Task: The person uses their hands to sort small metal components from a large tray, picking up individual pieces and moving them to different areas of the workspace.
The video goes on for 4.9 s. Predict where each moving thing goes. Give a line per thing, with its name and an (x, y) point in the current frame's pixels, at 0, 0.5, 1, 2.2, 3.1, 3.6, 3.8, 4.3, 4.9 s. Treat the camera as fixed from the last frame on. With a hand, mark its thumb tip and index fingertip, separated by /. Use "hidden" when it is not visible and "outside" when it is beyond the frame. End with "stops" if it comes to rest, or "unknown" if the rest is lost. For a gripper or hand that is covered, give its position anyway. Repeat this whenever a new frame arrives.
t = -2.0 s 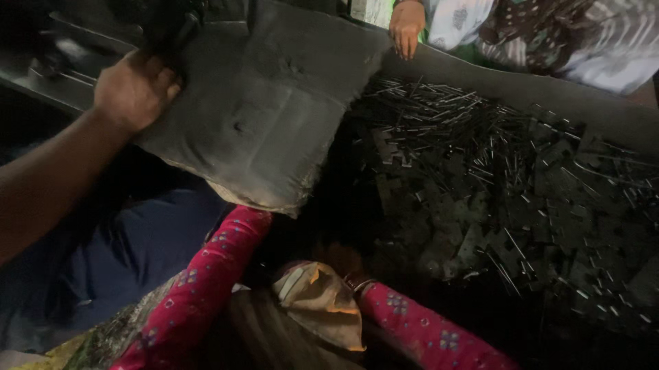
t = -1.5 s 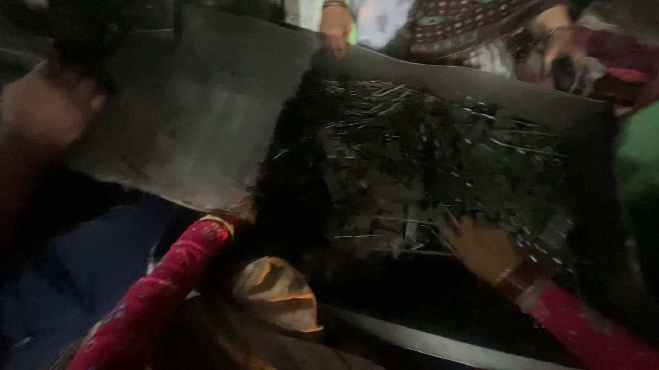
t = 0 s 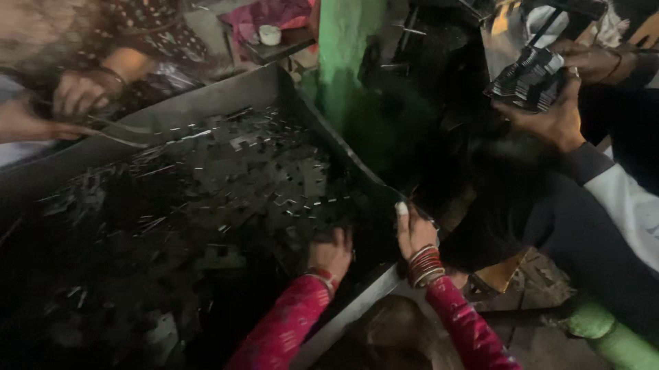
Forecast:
large dark metal tray: (165, 252) (267, 198) (268, 193) (256, 206) (244, 208) (225, 224) stops
notched metal hinge plates: hidden hidden hidden hidden hidden hidden hidden (190, 251) (152, 258)
left hand: (335, 252)/(339, 227) (313, 251)/(321, 229) (217, 246)/(236, 212) (267, 264)/(303, 248) (268, 281)/(274, 277) (229, 270)/(226, 256) (233, 274)/(233, 258) (212, 259)/(214, 244) (153, 253)/(167, 243)
right hand: (402, 207)/(405, 203) (461, 216)/(463, 218) (460, 209)/(470, 213) (458, 204)/(469, 205) (435, 203)/(458, 200) (319, 260)/(316, 245) (311, 272)/(310, 259) (331, 226)/(315, 232) (323, 239)/(323, 245)

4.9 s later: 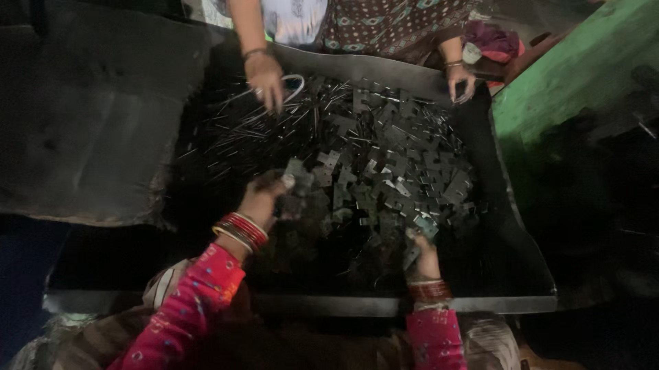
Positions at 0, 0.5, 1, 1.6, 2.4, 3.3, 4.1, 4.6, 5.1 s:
notched metal hinge plates: (295, 185) (299, 183) (85, 135) (85, 135) (85, 135) (85, 135) hidden hidden hidden
notched metal hinge plates: hidden hidden hidden (318, 207) (356, 231) (96, 134) stops
notched metal hinge plates: hidden hidden hidden hidden hidden hidden (320, 213) (314, 199) (319, 211)
left hand: (284, 181)/(291, 178) (289, 192)/(281, 209) (193, 148)/(158, 112) (317, 223)/(312, 203) (354, 246)/(346, 232) (198, 136)/(187, 117) (306, 216)/(309, 192) (304, 191)/(306, 192) (332, 240)/(331, 228)
right hand: (407, 232)/(401, 237) (358, 244)/(363, 234) (363, 253)/(379, 234) (348, 250)/(362, 254) (376, 233)/(369, 233) (375, 247)/(383, 228) (341, 244)/(349, 237) (449, 226)/(431, 224) (356, 229)/(350, 225)

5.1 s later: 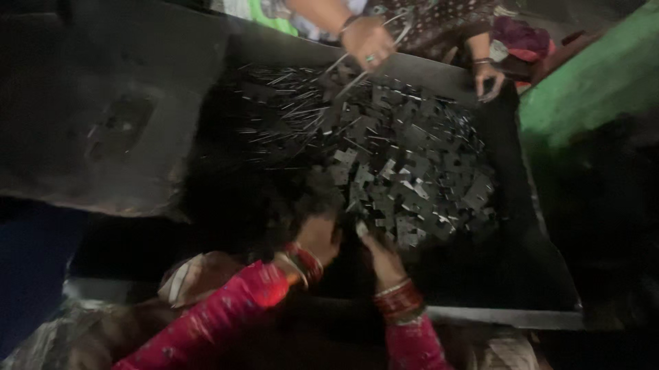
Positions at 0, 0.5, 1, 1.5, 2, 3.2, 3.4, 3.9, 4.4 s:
notched metal hinge plates: (335, 209) (82, 103) (81, 118) (81, 118) (81, 118) hidden hidden hidden hidden
notched metal hinge plates: hidden hidden hidden (329, 204) (339, 176) (164, 93) (144, 98) (138, 108) hidden
left hand: (347, 238)/(347, 226) (76, 121)/(56, 98) (320, 232)/(312, 232) (327, 228)/(313, 219) (327, 179)/(331, 169) (170, 105)/(166, 95) (145, 102)/(133, 84) (300, 211)/(304, 201) (310, 183)/(308, 165)
right hand: (371, 228)/(365, 224) (370, 267)/(370, 258) (438, 228)/(449, 218) (392, 237)/(394, 235) (447, 231)/(425, 230) (409, 242)/(420, 227) (419, 241)/(425, 229) (462, 246)/(443, 237) (317, 269)/(322, 261)

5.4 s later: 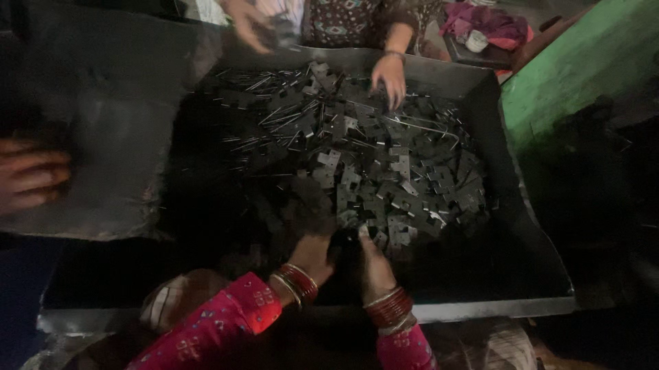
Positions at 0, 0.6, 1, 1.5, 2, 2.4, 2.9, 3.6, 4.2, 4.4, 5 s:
notched metal hinge plates: (342, 238) (77, 111) (60, 144) (60, 144) (60, 144) (60, 144) hidden hidden hidden hidden hidden
notched metal hinge plates: hidden hidden hidden hidden (298, 193) (317, 206) (300, 191) (85, 136) stops
notched metal hinge plates: hidden hidden hidden hidden hidden hidden hidden hidden (307, 214) (311, 218) (355, 232)
left hand: (348, 255)/(343, 239) (104, 128)/(88, 101) (261, 180)/(258, 176) (288, 238)/(287, 233) (305, 194)/(306, 174) (320, 209)/(314, 193) (302, 215)/(304, 204) (228, 151)/(222, 143) (296, 239)/(295, 230) (311, 225)/(306, 203) (349, 251)/(342, 230)
right hand: (368, 235)/(357, 227) (394, 231)/(409, 225) (375, 231)/(388, 218) (352, 242)/(364, 239) (348, 245)/(352, 236) (396, 233)/(385, 234) (363, 238)/(374, 224) (424, 213)/(418, 218) (328, 257)/(332, 244) (330, 253)/(328, 245) (379, 229)/(364, 230)

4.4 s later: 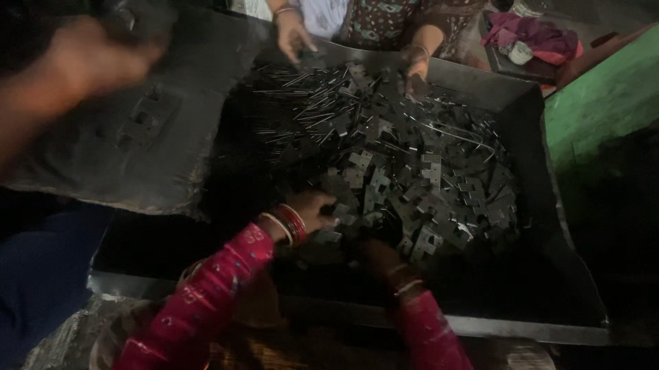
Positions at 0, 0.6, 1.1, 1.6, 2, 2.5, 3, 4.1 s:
notched metal hinge plates: (336, 216) (378, 234) (348, 209) (140, 103) (152, 113) hidden hidden hidden
notched metal hinge plates: hidden hidden hidden hidden hidden (339, 220) (355, 223) (219, 108)
left hand: (337, 222)/(333, 200) (372, 251)/(367, 230) (350, 236)/(361, 212) (148, 107)/(140, 95) (328, 223)/(325, 222) (332, 248)/(328, 246) (343, 234)/(350, 210) (223, 141)/(219, 143)
right hand: (351, 252)/(349, 244) (403, 233)/(387, 233) (400, 228)/(414, 221) (442, 229)/(448, 219) (503, 252)/(493, 243) (375, 257)/(369, 245) (404, 237)/(407, 228) (417, 241)/(439, 239)

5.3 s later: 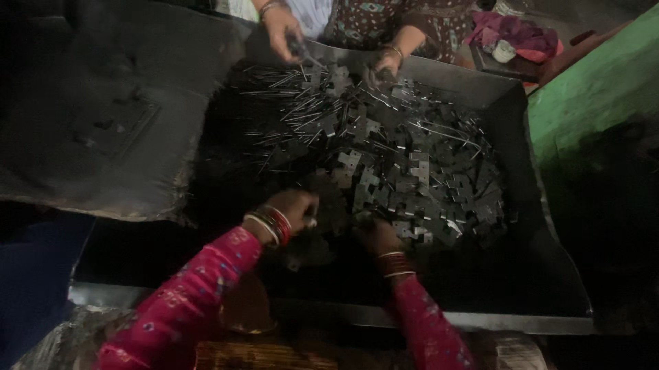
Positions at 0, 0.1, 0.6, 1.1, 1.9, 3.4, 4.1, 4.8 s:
notched metal hinge plates: (317, 214) (318, 213) (341, 211) (320, 196) (109, 130) (109, 130) (109, 130) hidden
notched metal hinge plates: hidden hidden hidden hidden hidden (311, 172) (318, 185) (46, 109)
left hand: (312, 223)/(311, 213) (312, 201)/(316, 188) (347, 226)/(343, 204) (325, 222)/(329, 202) (184, 110)/(163, 87) (306, 165)/(306, 159) (334, 195)/(330, 177) (85, 118)/(71, 115)
right hand: (356, 231)/(369, 223) (371, 222)/(377, 214) (387, 226)/(372, 228) (402, 230)/(412, 231) (388, 226)/(404, 217) (434, 225)/(437, 224) (386, 237)/(385, 226) (399, 249)/(412, 230)

